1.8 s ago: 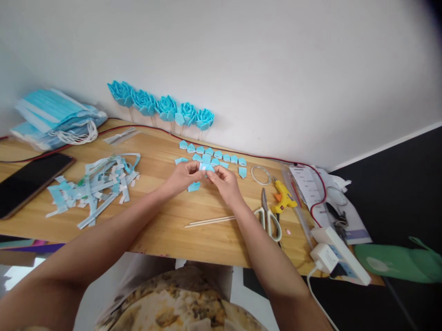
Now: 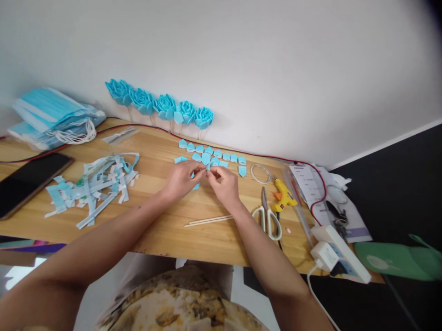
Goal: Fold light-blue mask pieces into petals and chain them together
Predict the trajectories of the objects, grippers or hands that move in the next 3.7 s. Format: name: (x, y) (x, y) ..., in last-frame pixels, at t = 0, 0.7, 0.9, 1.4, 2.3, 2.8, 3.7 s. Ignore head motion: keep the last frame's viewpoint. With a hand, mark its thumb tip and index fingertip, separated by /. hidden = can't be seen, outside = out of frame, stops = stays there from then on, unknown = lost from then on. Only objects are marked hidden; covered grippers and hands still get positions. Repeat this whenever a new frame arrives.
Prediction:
left hand: (202, 171)/(205, 171) (202, 171)/(206, 172) (201, 171)/(205, 173) (199, 161)/(200, 164) (203, 166)/(198, 173) (202, 164)/(197, 171) (203, 169)/(205, 168)

